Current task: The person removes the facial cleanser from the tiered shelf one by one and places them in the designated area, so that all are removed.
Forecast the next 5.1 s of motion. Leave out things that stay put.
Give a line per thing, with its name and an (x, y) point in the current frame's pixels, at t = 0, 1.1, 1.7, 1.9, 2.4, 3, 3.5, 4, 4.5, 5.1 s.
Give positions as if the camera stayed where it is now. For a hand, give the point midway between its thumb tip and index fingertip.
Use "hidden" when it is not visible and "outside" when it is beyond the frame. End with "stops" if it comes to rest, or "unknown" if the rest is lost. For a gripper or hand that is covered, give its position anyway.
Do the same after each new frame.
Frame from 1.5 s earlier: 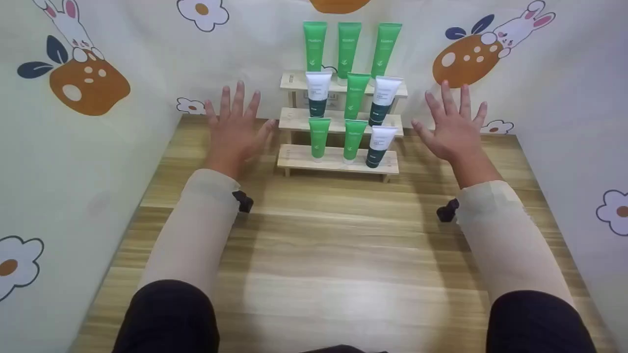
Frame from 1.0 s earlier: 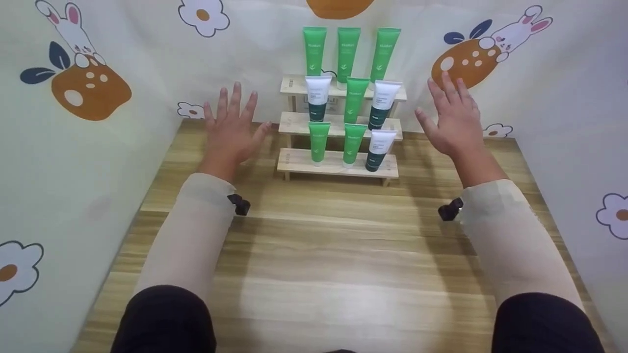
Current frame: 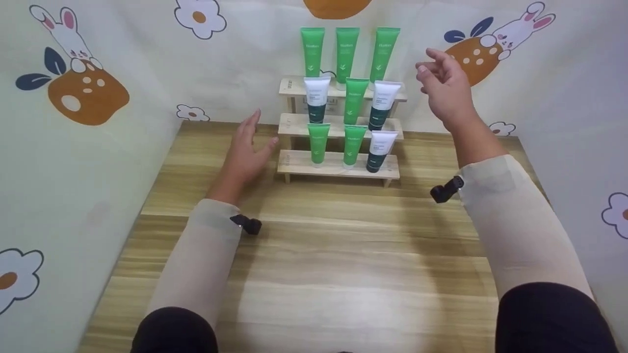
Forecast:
green cleanser tube: (383, 56) (383, 56) (382, 56) (382, 55) (397, 59) (423, 65) (434, 79) (428, 106) (427, 127) (425, 139)
left hand: (265, 126) (272, 157) (277, 160) stops
right hand: (419, 60) (396, 38) (391, 42) (390, 41) (407, 45) (437, 50) (446, 62) (438, 88) (434, 109) (431, 122)

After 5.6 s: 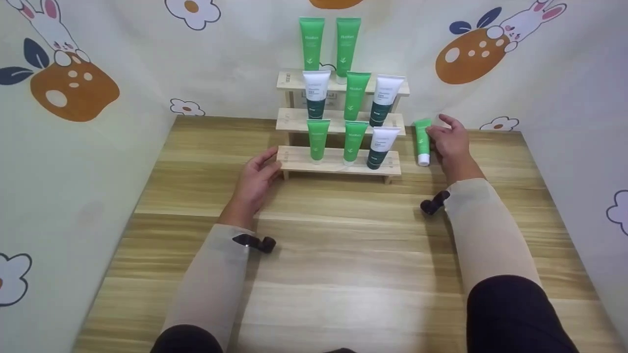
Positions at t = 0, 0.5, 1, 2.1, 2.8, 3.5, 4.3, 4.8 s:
green cleanser tube: (345, 47) (345, 47) (345, 47) (345, 47) (345, 47) (345, 47) (350, 48) (365, 49)
right hand: (428, 125) (427, 127) (433, 123) (428, 76) (407, 38) (360, 26) (355, 30) (370, 32)

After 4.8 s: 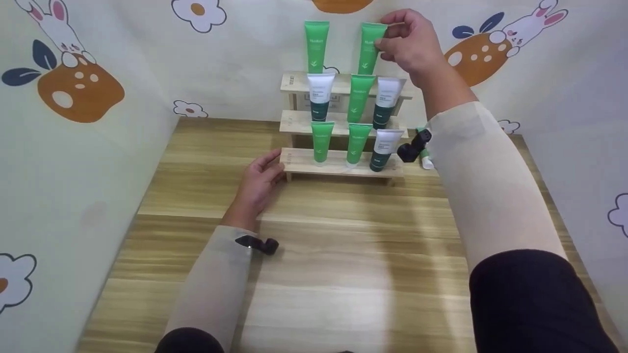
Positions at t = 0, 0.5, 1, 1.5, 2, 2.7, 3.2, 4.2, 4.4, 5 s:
green cleanser tube: (369, 52) (383, 53) (417, 59) (439, 74) (454, 104) (458, 127) (454, 140) (447, 147) stops
right hand: (374, 35) (390, 36) (427, 37) (452, 54) (466, 86) (467, 109) (460, 120) (453, 131) (454, 131) (461, 119)

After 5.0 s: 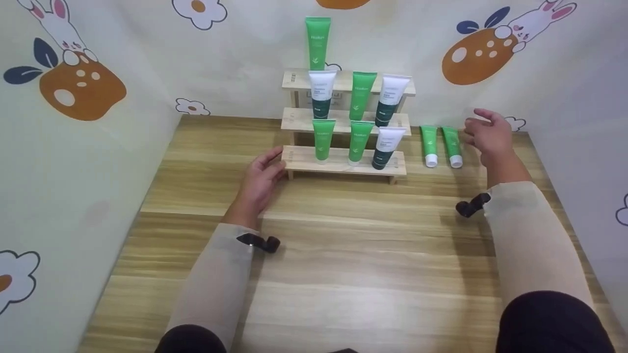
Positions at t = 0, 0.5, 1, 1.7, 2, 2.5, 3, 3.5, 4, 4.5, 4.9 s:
green cleanser tube: (317, 46) (317, 46) (317, 46) (317, 46) (317, 46) (317, 46) (317, 46) (320, 47) (341, 49) (380, 50) (405, 52)
right hand: (465, 116) (464, 94) (454, 74) (427, 34) (402, 21) (356, 18) (328, 30) (325, 31) (348, 30) (387, 29) (414, 29)

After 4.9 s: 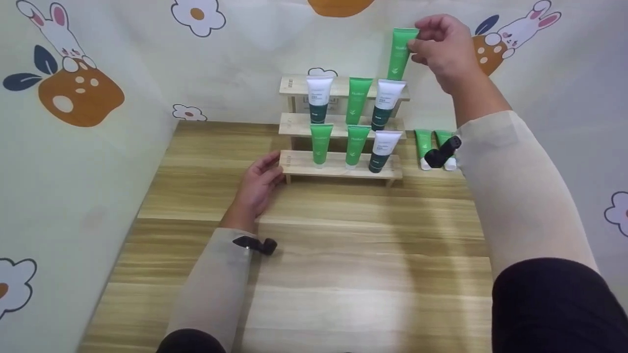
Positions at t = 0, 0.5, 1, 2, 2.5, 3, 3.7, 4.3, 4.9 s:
green cleanser tube: (399, 58) (429, 65) (455, 90) (474, 142) (469, 156) (468, 154) stops
right hand: (408, 36) (444, 41) (469, 66) (482, 120) (473, 133) unknown

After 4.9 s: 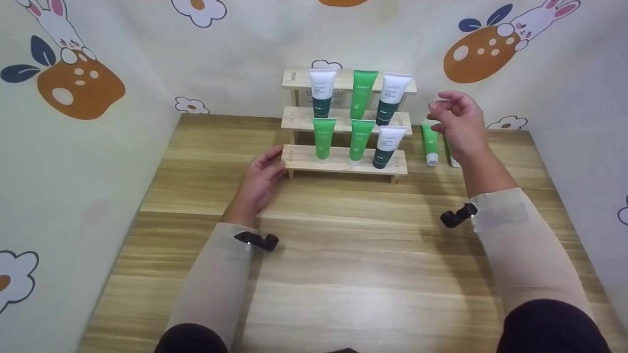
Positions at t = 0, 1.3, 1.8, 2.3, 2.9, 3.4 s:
white and dark green tube: (391, 99) (390, 98) (397, 99) (417, 103) (454, 113) (484, 123)
right hand: (431, 102) (399, 87) (407, 87) (427, 90) (465, 99) (496, 109)

